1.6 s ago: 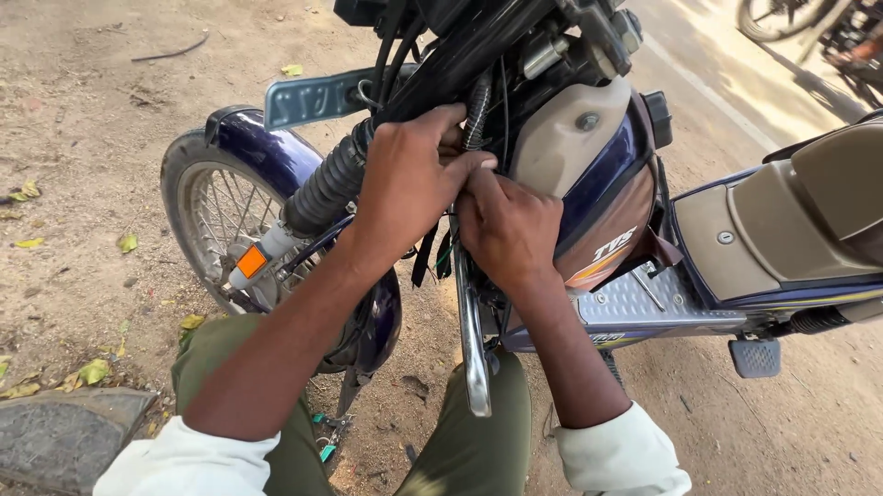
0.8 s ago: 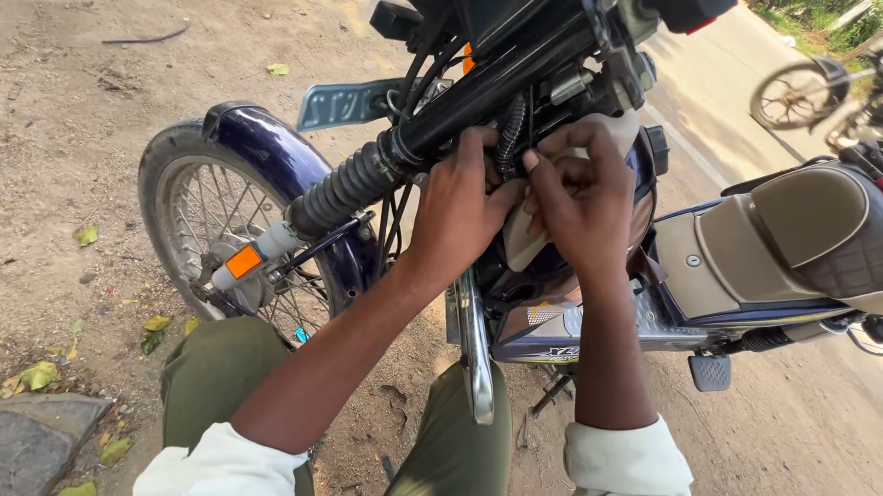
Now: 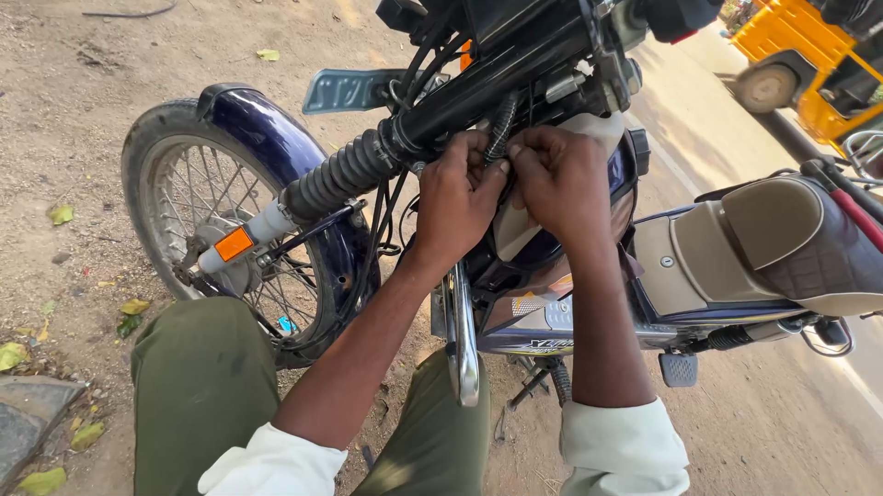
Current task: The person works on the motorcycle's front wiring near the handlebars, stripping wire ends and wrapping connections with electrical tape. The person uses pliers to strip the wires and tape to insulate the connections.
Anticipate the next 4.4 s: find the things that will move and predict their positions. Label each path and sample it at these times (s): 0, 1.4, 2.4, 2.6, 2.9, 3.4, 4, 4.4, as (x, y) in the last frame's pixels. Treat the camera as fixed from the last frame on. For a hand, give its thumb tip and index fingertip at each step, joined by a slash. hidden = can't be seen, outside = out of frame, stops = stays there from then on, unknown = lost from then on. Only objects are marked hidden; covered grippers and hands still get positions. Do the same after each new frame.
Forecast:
left hand: (503, 166)/(491, 147) (490, 175)/(495, 144) (494, 173)/(488, 133) (492, 170)/(496, 137) (495, 169)/(504, 140) (474, 167)/(473, 144) (480, 160)/(483, 126) (491, 153)/(484, 132)
right hand: (515, 148)/(514, 151) (516, 157)/(518, 140) (517, 174)/(513, 155) (503, 184)/(507, 157) (500, 197)/(502, 168) (493, 179)/(502, 152) (487, 193)/(494, 152) (552, 251)/(565, 231)

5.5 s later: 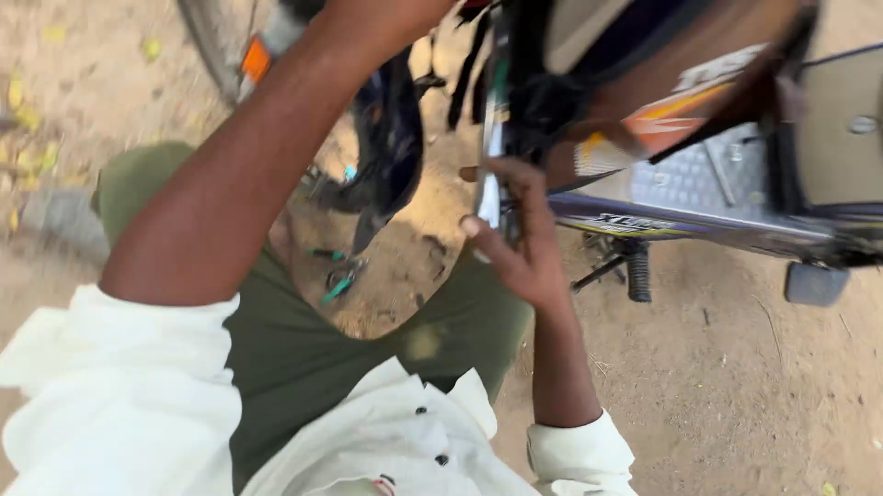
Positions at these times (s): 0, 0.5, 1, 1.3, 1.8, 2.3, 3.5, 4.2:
green-handled wire stripping pliers: (339, 273) (323, 266) (327, 238) (351, 259) (330, 285) (356, 127) (606, 6) outside
roll of black electrical tape: (338, 281) hidden hidden hidden hidden (333, 171) (490, 164) (499, 170)
right hand: (468, 221)/(495, 159) (442, 193)/(478, 176) (457, 199)/(490, 188) (452, 211)/(487, 188) (474, 219)/(513, 191) (469, 231)/(558, 154) (535, 146)/(540, 136) (545, 149)/(540, 140)

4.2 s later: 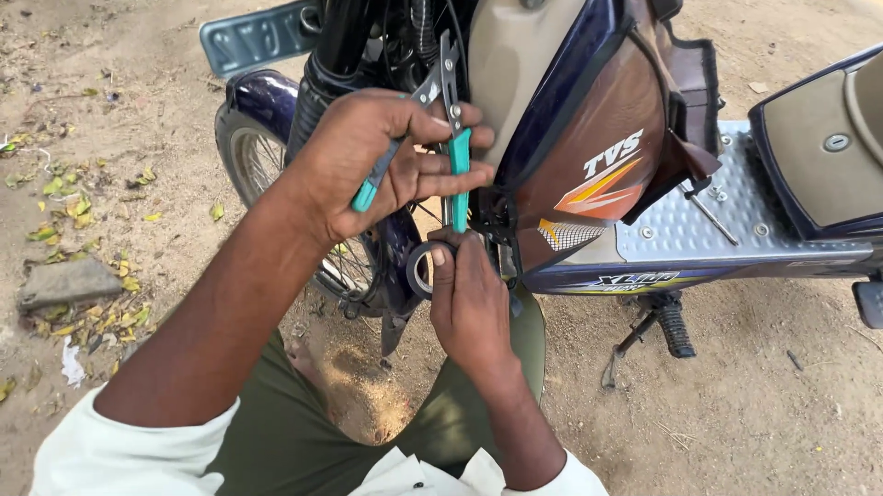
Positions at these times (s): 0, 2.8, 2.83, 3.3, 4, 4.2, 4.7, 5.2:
green-handled wire stripping pliers: (435, 127) (458, 199) (458, 199) (452, 143) (335, 285) (336, 294) (340, 337) (340, 337)
roll of black electrical tape: (429, 270) (423, 291) (426, 281) (427, 268) (433, 273) (433, 271) (452, 281) (452, 281)
wiring harness in black ribbed sleeve: (425, 34) (425, 34) (425, 34) (425, 34) (425, 34) (425, 34) (425, 34) (426, 16)
left hand: (434, 127)/(464, 128) (430, 114)/(438, 123) (430, 114)/(438, 123) (441, 137)/(452, 112) (335, 309)/(352, 284) (371, 362)/(362, 352) (392, 116)/(380, 92) (439, 40)/(433, 22)
right hand: (438, 251)/(441, 242) (435, 262)/(433, 248) (435, 263)/(432, 249) (440, 249)/(441, 235) (452, 251)/(441, 240) (452, 254)/(441, 242) (468, 264)/(456, 250) (468, 265)/(459, 251)

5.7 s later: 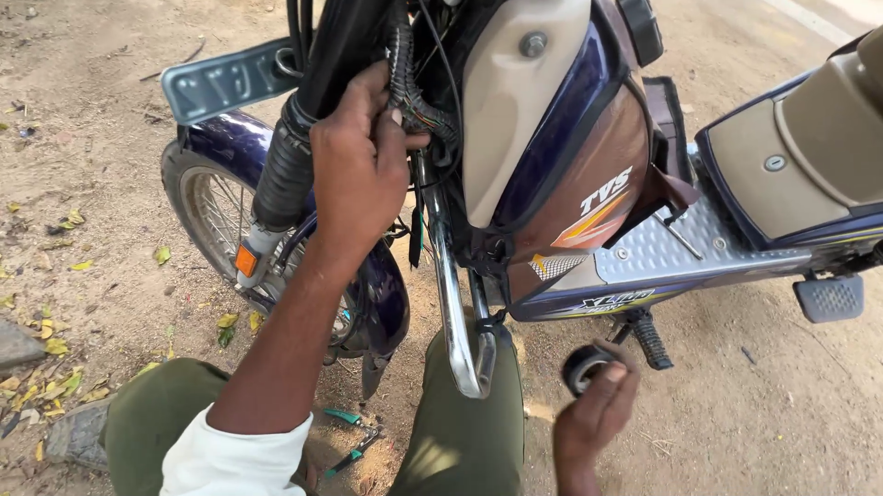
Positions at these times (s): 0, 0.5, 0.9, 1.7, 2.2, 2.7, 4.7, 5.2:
wiring harness in black ribbed sleeve: (404, 85) (408, 103) (382, 95) (343, 93) (328, 93) (354, 95) hidden hidden
left hand: (389, 107)/(395, 60) (389, 120)/(410, 91) (368, 121)/(379, 91) (374, 144)/(369, 99) (376, 135)/(371, 104) (395, 142)/(383, 116) unknown
right hand: (611, 369)/(593, 348) (526, 423)/(531, 424) (595, 345)/(607, 340) (405, 118)/(402, 96) (407, 138)/(398, 106) (402, 134)/(401, 112) unknown

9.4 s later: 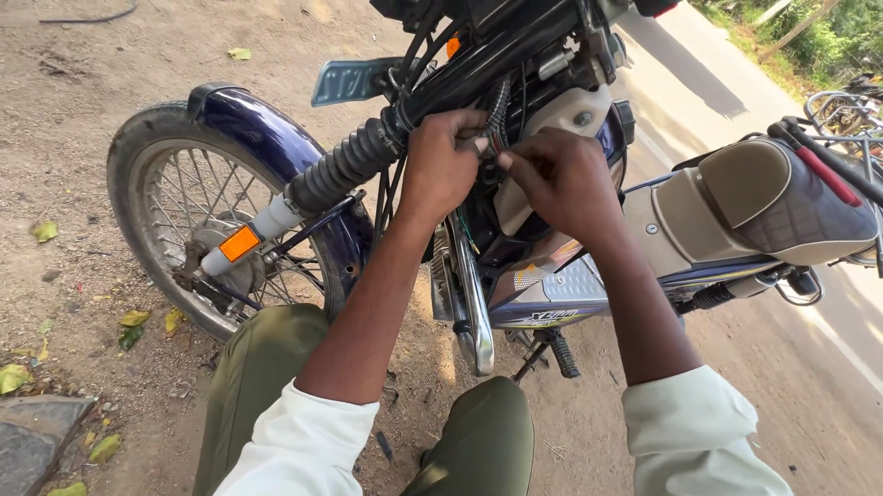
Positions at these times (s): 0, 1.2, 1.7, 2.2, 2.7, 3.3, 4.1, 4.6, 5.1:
wiring harness in black ribbed sleeve: (497, 121) (490, 110) (501, 98) (495, 108) (492, 120) (485, 120) (449, 96) (443, 100) (478, 109)
left hand: (482, 139)/(487, 120) (480, 124)/(483, 111) (515, 105)/(492, 113) (497, 116)/(478, 127) (476, 109)/(468, 112) (458, 99)/(485, 120) (444, 90)/(453, 115) (447, 94)/(449, 114) (462, 101)/(460, 108)
right hand: (505, 162)/(515, 156) (498, 129)/(515, 88) (513, 122)/(531, 84) (516, 123)/(540, 112) (518, 121)/(538, 117) (513, 114)/(514, 91) (462, 111)/(448, 97) (463, 120)/(445, 103) (541, 60)/(532, 60)

